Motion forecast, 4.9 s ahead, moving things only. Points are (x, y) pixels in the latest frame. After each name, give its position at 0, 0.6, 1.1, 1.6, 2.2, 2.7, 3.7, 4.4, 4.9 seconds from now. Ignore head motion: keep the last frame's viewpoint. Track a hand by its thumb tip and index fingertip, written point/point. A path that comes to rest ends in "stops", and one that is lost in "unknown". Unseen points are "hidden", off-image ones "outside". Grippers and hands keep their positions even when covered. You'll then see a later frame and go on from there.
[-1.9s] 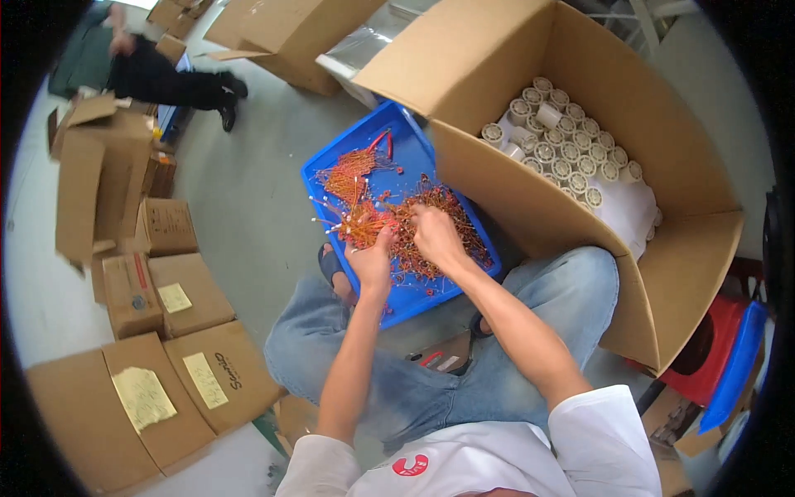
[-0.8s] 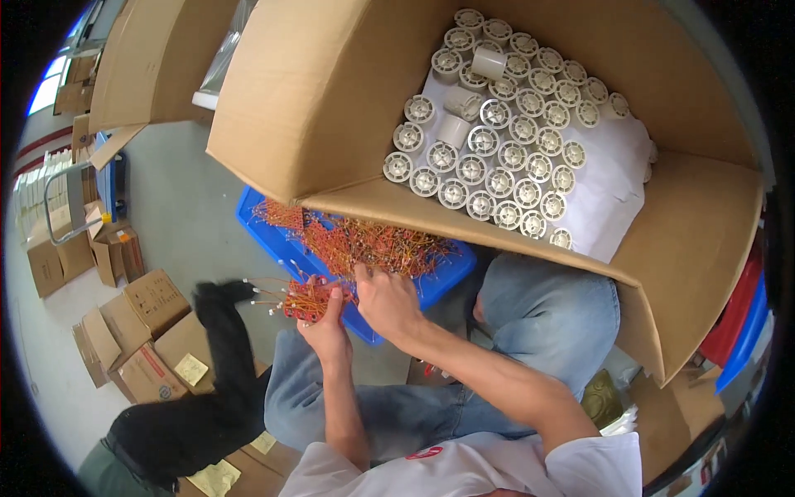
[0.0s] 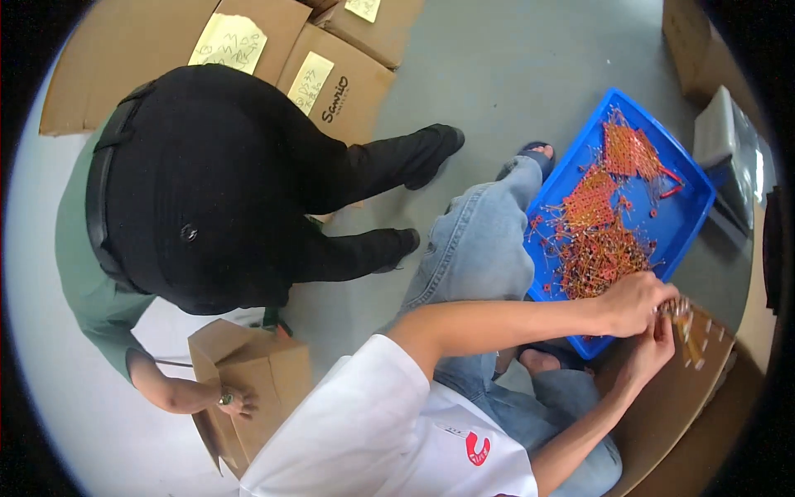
bunch of orange wires with small red circuit boards: (683, 323) (653, 268) (638, 293) (626, 282) (622, 289) (633, 289) (622, 257) (623, 290) (632, 273)
left hand: (651, 315)/(668, 300) (653, 284)/(647, 274) (623, 303)/(628, 257) (616, 297)/(627, 292) (611, 302)/(616, 291) (622, 293)/(638, 270) (624, 272)/(627, 263) (618, 298)/(626, 286) (632, 285)/(630, 249)
right hand: (651, 311)/(655, 300) (651, 316)/(651, 309) (668, 338)/(669, 329) (660, 299)/(651, 278) (632, 308)/(639, 299) (640, 309)/(644, 294) (644, 303)/(660, 294) (628, 304)/(633, 299) (643, 304)/(657, 297)

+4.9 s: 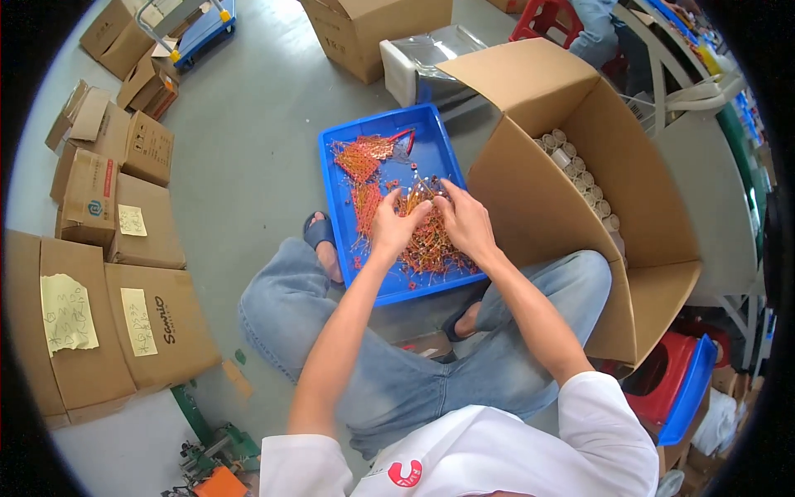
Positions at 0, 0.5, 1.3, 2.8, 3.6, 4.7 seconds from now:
bunch of orange wires with small red circuit boards: (417, 199) (429, 209) (433, 205) (431, 207) (418, 208) (420, 211)
left hand: (426, 202)/(405, 194) (419, 194)/(410, 193) (431, 214)/(428, 204) (433, 214)/(416, 214) (426, 216)/(413, 210) (408, 203)/(404, 190)
right hand: (441, 197)/(445, 185) (425, 229)/(429, 215) (440, 208)/(439, 199) (441, 209)/(442, 209) (429, 212)/(425, 203) (439, 207)/(444, 172)

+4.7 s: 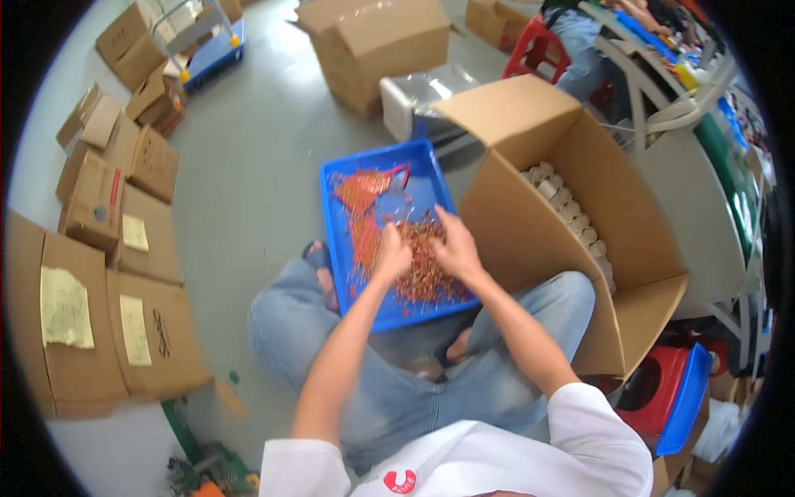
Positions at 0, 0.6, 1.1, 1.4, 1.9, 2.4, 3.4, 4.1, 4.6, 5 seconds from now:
red circuit board panel with orange wires: (364, 242) (364, 242) (364, 242) (364, 242) (364, 242) (374, 226) (408, 253) (422, 262) (412, 271) (418, 272)
left hand: (405, 236)/(401, 223) (425, 255)/(428, 242) (422, 248)/(423, 241) (416, 255)/(418, 253) (375, 274)/(362, 266) (381, 261)/(359, 250) (398, 261)/(392, 246) (427, 251)/(412, 246) (430, 256)/(420, 252) (428, 254)/(419, 256)
right hand: (433, 238)/(439, 206) (434, 248)/(430, 242) (434, 243)/(429, 226) (429, 248)/(428, 246) (427, 288)/(423, 272) (426, 315)/(417, 296) (422, 244)/(416, 243) (444, 238)/(445, 231) (441, 243)/(436, 235) (441, 239)/(440, 229)

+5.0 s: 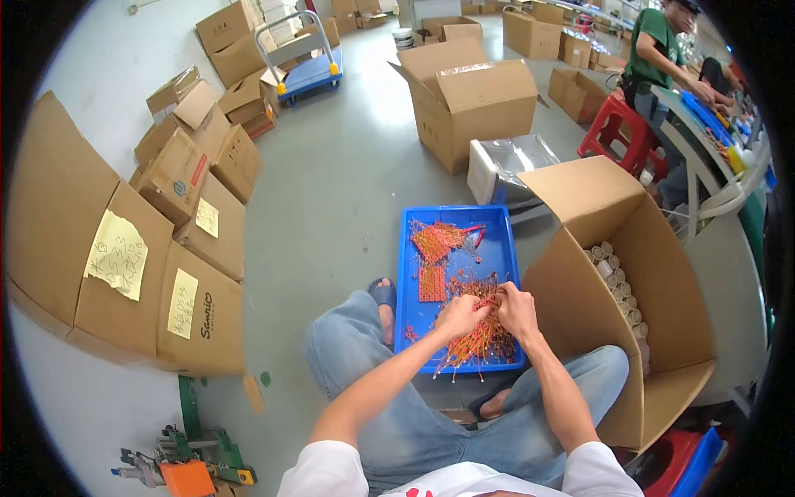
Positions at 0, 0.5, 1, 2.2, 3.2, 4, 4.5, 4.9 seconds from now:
red circuit board panel with orange wires: (482, 321) (483, 314) (476, 318) (478, 315) (478, 315) (465, 316) (473, 307) (489, 303)
left hand: (488, 308)/(479, 309) (482, 304)/(479, 298) (474, 303)/(473, 296) (479, 301)/(476, 294) (483, 292)/(479, 290) (472, 287)/(459, 275) (479, 290)/(483, 280) (486, 304)/(482, 292)
right hand: (502, 296)/(503, 287) (491, 301)/(489, 294) (497, 289)/(499, 271) (486, 305)/(483, 293) (489, 294)/(491, 280) (500, 293)/(512, 268) (490, 301)/(487, 288) (487, 302)/(493, 295)

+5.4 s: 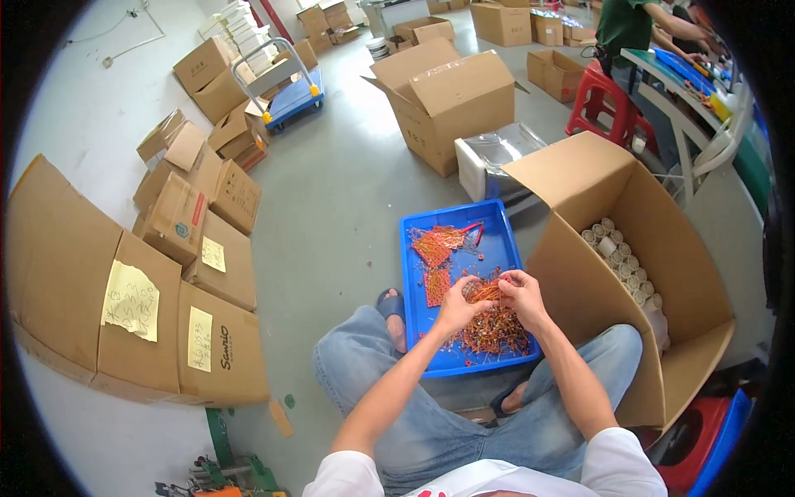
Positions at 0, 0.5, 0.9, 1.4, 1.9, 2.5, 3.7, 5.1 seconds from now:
left hand: (489, 300)/(477, 275) (477, 302)/(475, 283) (472, 297)/(469, 278) (474, 297)/(476, 276) (472, 293)/(471, 272) (476, 297)/(476, 275) (463, 294)/(461, 273) (479, 292)/(468, 279)
right hand: (501, 279)/(500, 278) (501, 289)/(499, 283) (495, 288)/(497, 277) (490, 294)/(488, 285) (492, 288)/(492, 268) (488, 295)/(488, 290) (488, 288)/(487, 282) (491, 288)/(490, 279)

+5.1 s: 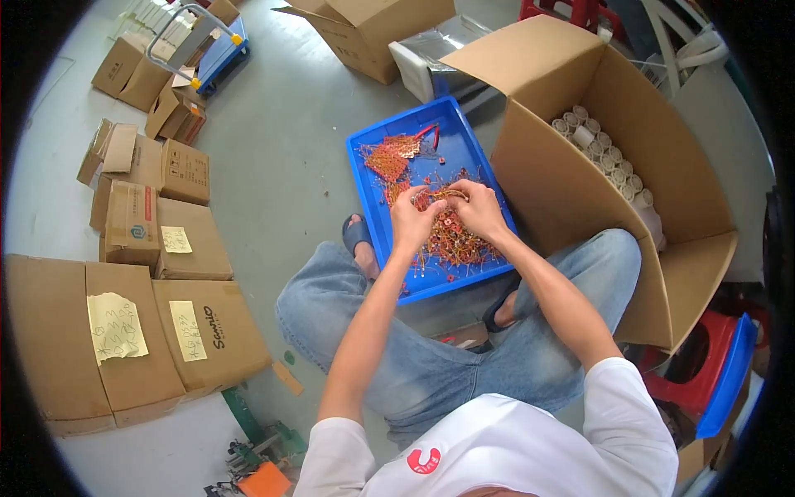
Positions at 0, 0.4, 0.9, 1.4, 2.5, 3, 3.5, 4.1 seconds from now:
left hand: (440, 203)/(426, 190) (445, 220)/(425, 185) (450, 211)/(443, 205) (441, 213)/(430, 198) (446, 211)/(441, 200) (442, 202)/(425, 190) (437, 194)/(436, 184) (439, 202)/(437, 194)
right hand: (454, 196)/(451, 186) (445, 211)/(432, 193) (453, 202)/(450, 190) (464, 187)/(462, 174) (450, 205)/(446, 198) (461, 190)/(463, 173) (449, 199)/(448, 201) (446, 204)/(439, 190)

